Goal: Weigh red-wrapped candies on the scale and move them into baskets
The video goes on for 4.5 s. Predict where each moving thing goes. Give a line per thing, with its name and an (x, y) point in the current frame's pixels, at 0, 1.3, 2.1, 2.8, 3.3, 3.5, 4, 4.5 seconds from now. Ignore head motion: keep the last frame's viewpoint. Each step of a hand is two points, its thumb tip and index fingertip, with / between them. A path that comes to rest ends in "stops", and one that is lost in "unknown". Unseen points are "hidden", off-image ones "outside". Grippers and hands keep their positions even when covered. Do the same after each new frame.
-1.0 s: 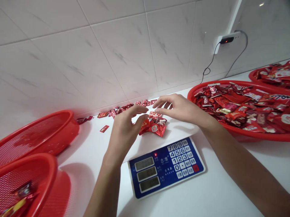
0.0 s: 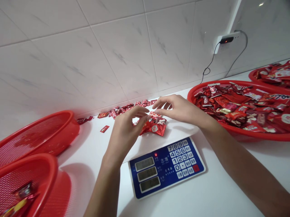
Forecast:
dark red packet with round label: hidden (160, 98) (152, 109) (150, 108) (148, 112) (168, 122) stops
left hand: (148, 115)/(150, 114) (142, 112)/(144, 112) (154, 114)/(150, 122) (150, 113)/(149, 116) (143, 116)/(140, 117) (148, 118)/(147, 116) (140, 113)/(139, 113) (159, 121)/(152, 106)
right hand: (155, 112)/(152, 111) (166, 92)/(167, 93) (151, 108)/(158, 110) (159, 103)/(156, 106) unknown

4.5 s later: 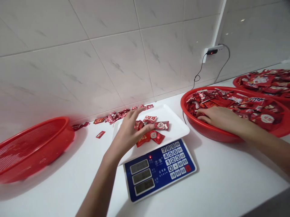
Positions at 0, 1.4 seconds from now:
dark red packet with round label: (162, 125) (154, 107)
bunch of red-wrapped candies: (149, 130) (143, 114)
left hand: (153, 124)/(147, 110) (148, 112)/(146, 118)

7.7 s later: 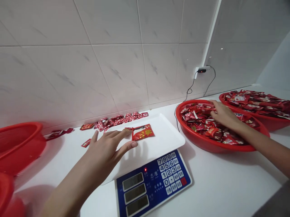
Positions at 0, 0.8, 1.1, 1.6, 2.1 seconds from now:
bright red square packet: hidden (208, 105) (162, 136) stops
left hand: (138, 142)/(134, 135) (115, 141)/(116, 129) (118, 144)/(119, 132) (126, 145)/(123, 142) (126, 145)/(122, 141)
right hand: (210, 109)/(207, 103) (205, 102)/(198, 104) (171, 117)/(166, 113) (198, 131)/(193, 131) (194, 127)/(196, 131)

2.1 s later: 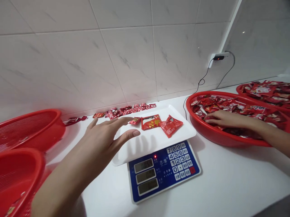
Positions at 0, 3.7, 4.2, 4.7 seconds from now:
small orange-red candy: hidden (212, 109) (167, 125) (117, 134)
right hand: (204, 119)/(206, 124) (207, 113)/(207, 116) (169, 131)/(164, 129) (179, 100)/(174, 96)

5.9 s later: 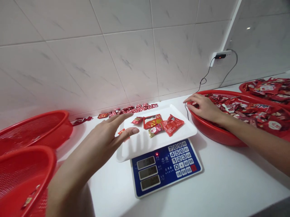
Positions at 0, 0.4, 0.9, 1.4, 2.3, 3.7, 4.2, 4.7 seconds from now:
small red triangular candy: (137, 121) (137, 121) (138, 122) (142, 116) (153, 118) hidden hidden hidden
left hand: (139, 127)/(134, 116) (142, 126)/(135, 112) (137, 127)/(143, 122) (145, 110)/(145, 119) (161, 127)/(161, 119) (42, 114)/(32, 118) (38, 83)/(41, 86) (155, 83)/(154, 80)
right hand: (187, 104)/(183, 104) (176, 125)/(169, 114) (177, 128)/(169, 119) (177, 128)/(168, 118) (177, 127)/(168, 123) unknown

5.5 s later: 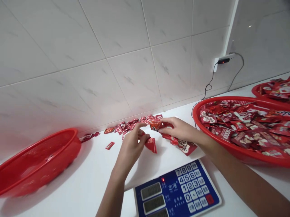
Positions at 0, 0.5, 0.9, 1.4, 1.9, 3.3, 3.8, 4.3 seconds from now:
red triangular candy with black lettering: (151, 145) (144, 146) stops
red triangular candy with black lettering: (155, 124) (150, 131) stops
dark red snack packet: (185, 146) (195, 141) (186, 141) (179, 142) (153, 135) (191, 117) hidden hidden
handful of red candies: (170, 137) (178, 129) (175, 123) (172, 124) (176, 144) (212, 110) (217, 107) (218, 95)
left hand: (149, 134)/(149, 128) (134, 129)/(131, 124) (155, 139)/(151, 128) (182, 151)/(181, 163) (153, 139)/(151, 153) unknown
right hand: (158, 131)/(152, 129) (167, 119)/(160, 118) (166, 108)/(160, 106) (167, 107)/(164, 106) (151, 134)/(155, 138) (190, 110)/(198, 119) (222, 104)/(216, 101) (218, 103)/(213, 100)

